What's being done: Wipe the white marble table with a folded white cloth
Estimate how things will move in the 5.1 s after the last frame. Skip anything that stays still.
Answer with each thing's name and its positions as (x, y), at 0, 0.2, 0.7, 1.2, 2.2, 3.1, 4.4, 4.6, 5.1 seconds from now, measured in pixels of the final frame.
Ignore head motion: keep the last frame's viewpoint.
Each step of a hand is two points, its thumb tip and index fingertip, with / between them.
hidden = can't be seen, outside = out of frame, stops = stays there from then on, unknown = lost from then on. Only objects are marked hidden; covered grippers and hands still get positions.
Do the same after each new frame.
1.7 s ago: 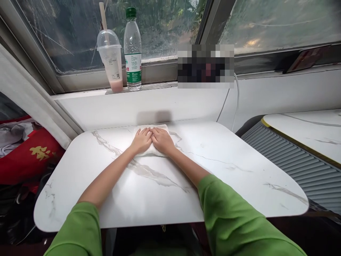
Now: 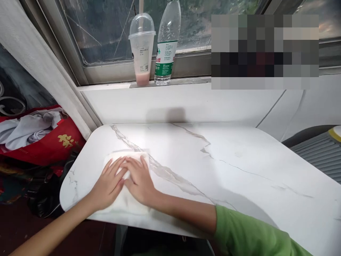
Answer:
folded white cloth: (126, 181) (102, 183) (128, 132) (164, 178) (194, 159) (211, 140) (250, 142) (249, 155) (228, 192)
left hand: (122, 179)/(131, 164) (99, 180)/(109, 166) (127, 130)/(129, 126) (165, 175)/(167, 161) (199, 159)/(198, 146) (215, 139)/(215, 132) (255, 140)/(252, 131) (256, 154)/(252, 142) (231, 186)/(230, 166)
right hand: (127, 177)/(119, 169) (100, 181)/(96, 172) (129, 131)/(127, 125) (167, 176)/(159, 163) (201, 154)/(190, 146) (216, 137)/(206, 130) (252, 134)/(244, 128) (252, 147)/(244, 138) (234, 186)/(224, 165)

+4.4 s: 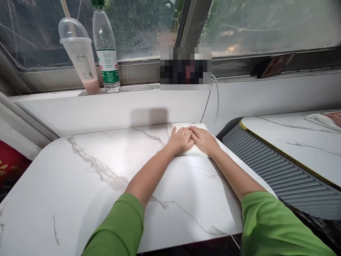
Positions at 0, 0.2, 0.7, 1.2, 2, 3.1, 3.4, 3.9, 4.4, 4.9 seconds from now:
folded white cloth: (192, 140) (190, 152) (172, 194) (159, 141) (138, 198) (109, 223) (96, 174) (95, 160) (28, 224) (77, 147)
left hand: (193, 139)/(192, 131) (193, 152)/(192, 141) (172, 188)/(173, 167) (157, 134)/(158, 131) (138, 200)/(142, 178) (105, 229)/(115, 200) (92, 172)/(99, 159) (91, 161)/(96, 151) (28, 221)/(41, 195) (72, 145)/(78, 140)
right hand: (192, 133)/(187, 128) (191, 146)/(187, 138) (177, 186)/(169, 167) (160, 135)/(159, 130) (140, 196)/(137, 176) (109, 225)/(109, 197) (95, 174)/(96, 160) (93, 162)/(96, 149) (27, 227)/(38, 194) (76, 145)/(78, 138)

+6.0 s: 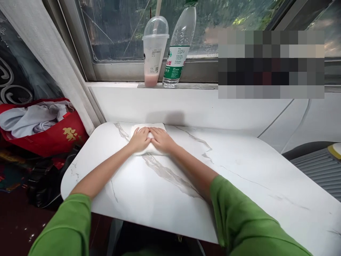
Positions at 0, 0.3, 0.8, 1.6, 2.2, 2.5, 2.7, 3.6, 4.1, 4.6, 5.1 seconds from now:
folded white cloth: (150, 139) (154, 139) (191, 199) (195, 146) (300, 214) (269, 165) (253, 151) (229, 183) (211, 146) (200, 192) (165, 147)
left hand: (148, 138)/(151, 132) (152, 138)/(155, 132) (198, 205)/(197, 181) (198, 145)/(198, 137) (320, 218)/(302, 192) (277, 165)/(272, 156) (260, 151)/(257, 143) (234, 182)/(236, 170) (213, 144)/(214, 136) (204, 192)/(206, 174) (165, 144)/(167, 136)
right hand: (151, 138)/(148, 130) (157, 139)/(153, 131) (197, 198)/(187, 176) (200, 142)/(192, 137) (308, 204)/(285, 181) (275, 159)/(258, 149) (260, 147)/(247, 139) (235, 177)/(226, 165) (216, 141)/(212, 134) (205, 185)/(204, 168) (169, 143)/(167, 136)

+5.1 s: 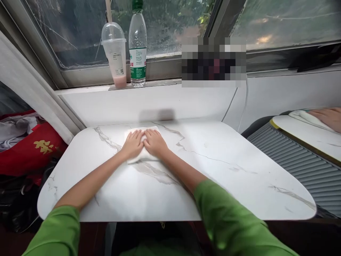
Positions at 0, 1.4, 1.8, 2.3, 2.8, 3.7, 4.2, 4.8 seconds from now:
folded white cloth: (143, 145) (102, 143) (119, 146) (148, 181) (157, 135) (250, 181) (207, 132) (213, 173)
left hand: (143, 142)/(145, 134) (101, 141)/(103, 135) (118, 144)/(120, 136) (150, 178)/(152, 161) (157, 132)/(157, 126) (259, 174)/(247, 156) (210, 129)/(207, 122) (219, 174)/(216, 157)
right hand: (146, 140)/(144, 134) (104, 138)/(103, 133) (122, 141)/(119, 135) (152, 174)/(147, 159) (160, 130)/(155, 125) (255, 170)/(239, 153) (210, 126)/(204, 122) (219, 171)/(212, 155)

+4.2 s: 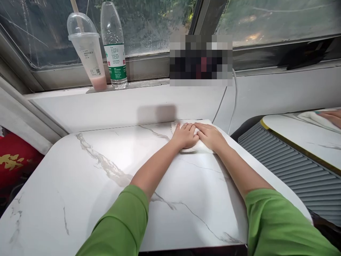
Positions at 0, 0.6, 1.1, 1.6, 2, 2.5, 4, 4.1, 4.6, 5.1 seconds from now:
folded white cloth: (195, 137) (199, 187) (180, 163) (171, 141) (159, 187) (141, 156) (104, 144) (101, 148) (35, 219) (68, 152)
left hand: (197, 134)/(195, 126) (204, 189)/(202, 168) (183, 161)/(182, 148) (171, 140)/(172, 132) (160, 186)/(164, 168) (142, 155)/(144, 145) (104, 140)/(107, 132) (100, 144)/(104, 136) (32, 211)/(40, 189) (68, 148)/(73, 141)
right hand: (197, 131)/(192, 125) (205, 184)/(198, 165) (183, 155)/(178, 146) (173, 138)/(170, 130) (162, 182)/(158, 162) (143, 151)/(141, 143) (103, 142)/(105, 134) (99, 147)/(102, 138) (27, 222)/(37, 193) (66, 152)/(69, 143)

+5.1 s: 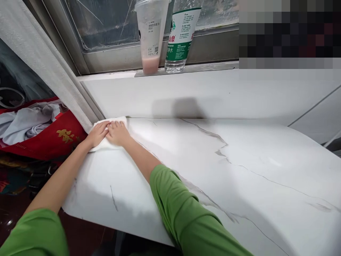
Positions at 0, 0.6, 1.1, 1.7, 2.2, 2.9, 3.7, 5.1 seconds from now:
folded white cloth: (108, 134) (122, 154) (156, 184) (171, 143) (228, 210) (215, 148) (295, 166) (225, 179)
left hand: (108, 130)/(111, 124) (122, 151)/(125, 138) (155, 177)/(163, 157) (171, 139)/(173, 129) (245, 210)/(241, 179) (219, 141)/(211, 131) (307, 160)/(290, 141) (227, 166)/(227, 151)
right hand: (107, 134)/(109, 126) (123, 154)/(121, 143) (156, 183)/(151, 162) (174, 142)/(168, 133) (230, 204)/(219, 174) (224, 148)/(213, 136) (312, 156)/(288, 140) (237, 169)/(224, 153)

